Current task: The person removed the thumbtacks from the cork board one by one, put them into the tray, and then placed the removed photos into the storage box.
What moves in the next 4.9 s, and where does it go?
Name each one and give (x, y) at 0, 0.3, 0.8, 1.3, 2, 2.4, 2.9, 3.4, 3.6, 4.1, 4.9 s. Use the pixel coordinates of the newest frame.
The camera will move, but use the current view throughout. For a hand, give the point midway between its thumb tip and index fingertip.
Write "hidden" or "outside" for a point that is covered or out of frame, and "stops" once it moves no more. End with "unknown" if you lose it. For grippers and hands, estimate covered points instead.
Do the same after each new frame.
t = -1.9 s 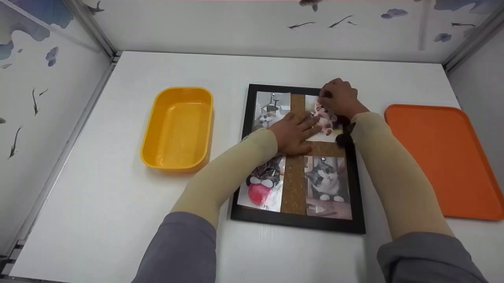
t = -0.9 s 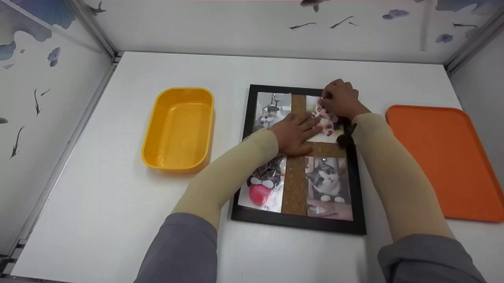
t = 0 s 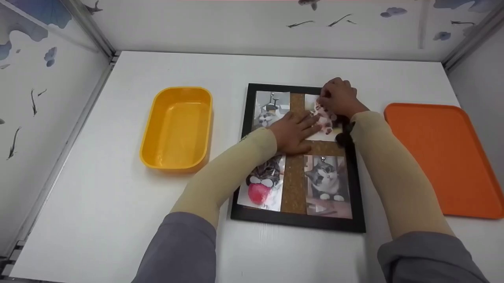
right hand: (325, 101) (325, 102) (325, 102) (325, 102) (329, 101) (332, 100) (339, 102) (349, 109) (355, 112) (377, 124) (414, 135)

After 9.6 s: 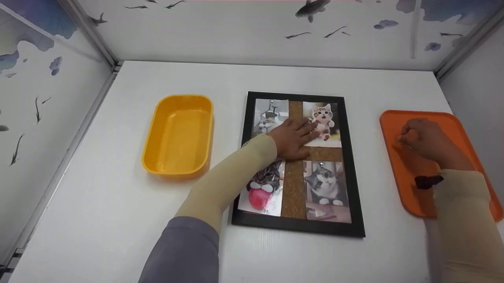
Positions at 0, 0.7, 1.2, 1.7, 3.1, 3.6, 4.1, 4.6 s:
right hand: (402, 139) (385, 134) (364, 129) (353, 128) (335, 125) (334, 123) (334, 122) (333, 113)

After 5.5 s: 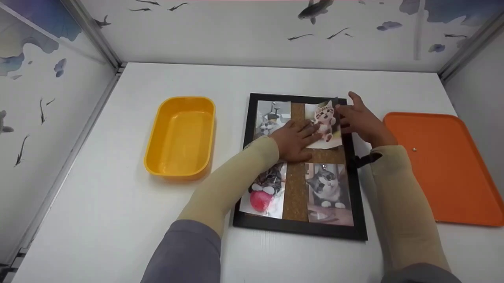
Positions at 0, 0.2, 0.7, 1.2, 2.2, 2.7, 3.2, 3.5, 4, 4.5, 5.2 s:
right hand: (345, 100) (342, 102) (339, 108) (337, 108) (338, 117) stops

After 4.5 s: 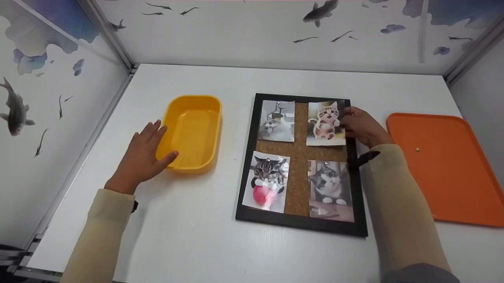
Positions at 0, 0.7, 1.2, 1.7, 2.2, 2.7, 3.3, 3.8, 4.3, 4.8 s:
photo of an orange kitten: (326, 123) (326, 123) (324, 123) (324, 122) (324, 117) (322, 114) (311, 115) (303, 113) (292, 114) (287, 109)
right hand: (342, 118) (342, 118) (340, 117) (342, 116) (343, 112) (340, 108) (329, 109) (322, 107) (311, 106) (306, 102)

